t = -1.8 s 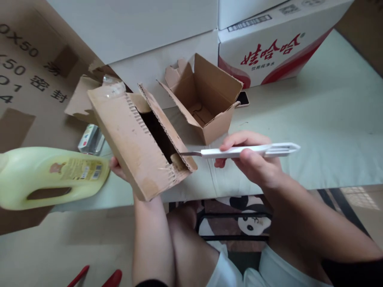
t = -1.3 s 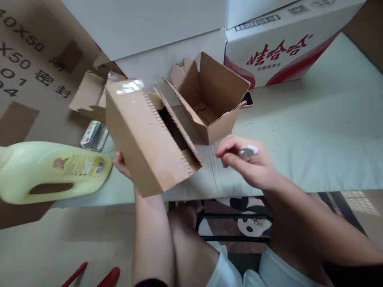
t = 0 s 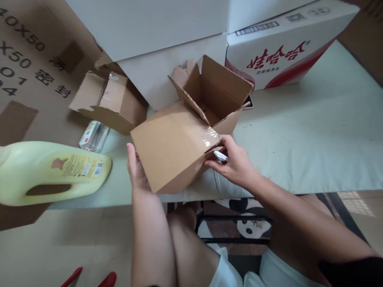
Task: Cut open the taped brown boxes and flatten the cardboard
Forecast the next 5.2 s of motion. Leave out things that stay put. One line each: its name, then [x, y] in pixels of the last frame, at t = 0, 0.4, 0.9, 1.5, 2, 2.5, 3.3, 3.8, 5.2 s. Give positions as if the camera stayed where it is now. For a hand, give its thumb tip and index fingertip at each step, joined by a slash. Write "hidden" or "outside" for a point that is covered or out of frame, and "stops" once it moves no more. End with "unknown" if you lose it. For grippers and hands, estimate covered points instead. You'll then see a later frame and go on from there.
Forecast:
small taped brown cardboard box: [175, 147] [177, 140] [151, 137] [146, 135] [147, 134] [151, 135] [150, 135] [154, 135] hidden
white utility knife: [220, 156] [223, 153] [241, 149] [219, 164] [205, 173] [200, 179] [201, 179] [199, 180] [199, 189]
right hand: [206, 162]/[213, 146] [208, 157]/[223, 151] [228, 140]/[222, 148] [209, 167]/[208, 163] [199, 182]/[191, 180] [197, 187]/[186, 186] [199, 184]/[185, 182] [196, 185]/[184, 185] [192, 196]/[187, 197]

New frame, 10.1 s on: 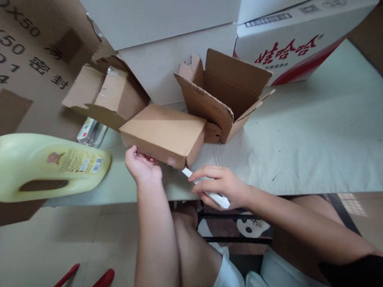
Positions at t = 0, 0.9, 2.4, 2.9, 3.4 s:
white utility knife: [205, 187] [206, 186] [202, 188] [205, 186] [220, 181]
left hand: [135, 144]/[138, 146] [134, 145]/[137, 145] [135, 146]/[138, 143] [137, 145]/[135, 141] [140, 145]/[140, 138]
right hand: [200, 193]/[195, 197] [200, 192]/[196, 195] [198, 194]/[194, 198] [199, 194]/[194, 196] [212, 190]/[203, 189]

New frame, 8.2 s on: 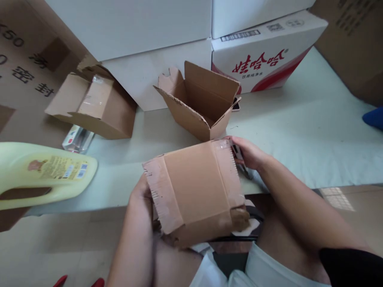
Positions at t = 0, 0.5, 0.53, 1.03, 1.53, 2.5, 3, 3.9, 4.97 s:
small taped brown cardboard box: [195, 190] [200, 186] [200, 186] [189, 169] [183, 160] hidden hidden hidden hidden
white utility knife: [238, 158] [237, 154] [237, 154] [238, 151] [269, 176] [265, 143] [264, 131] [245, 156] [241, 153]
brown cardboard box with open torn flaps: [200, 102] [200, 102] [200, 102] [200, 102] [200, 102] [200, 102] [200, 102] [190, 155] [176, 144]
right hand: [225, 142]/[223, 147] [218, 148]/[221, 147] [219, 148]/[221, 147] [229, 136]/[230, 144] [266, 164]/[254, 168] unknown

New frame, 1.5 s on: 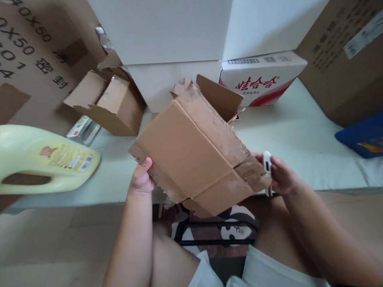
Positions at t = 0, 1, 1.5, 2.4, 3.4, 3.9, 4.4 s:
white utility knife: [267, 171] [263, 147] [262, 137] [249, 153] [243, 154] [235, 156] [236, 156]
brown cardboard box with open torn flaps: [217, 97] [217, 97] [217, 97] [196, 150] [188, 140] [204, 134] [203, 135]
left hand: [152, 158]/[157, 148] [210, 170]/[213, 171] [194, 165]/[197, 167] [156, 156]/[169, 142] [150, 144]/[149, 146] [172, 148]/[173, 144] [156, 146]/[171, 150]

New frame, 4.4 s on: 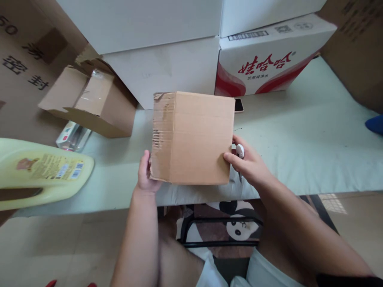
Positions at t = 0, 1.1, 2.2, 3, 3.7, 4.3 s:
left hand: [143, 152]/[164, 153] [166, 156]/[179, 148] [167, 155]/[179, 148] [171, 156]/[178, 146] stops

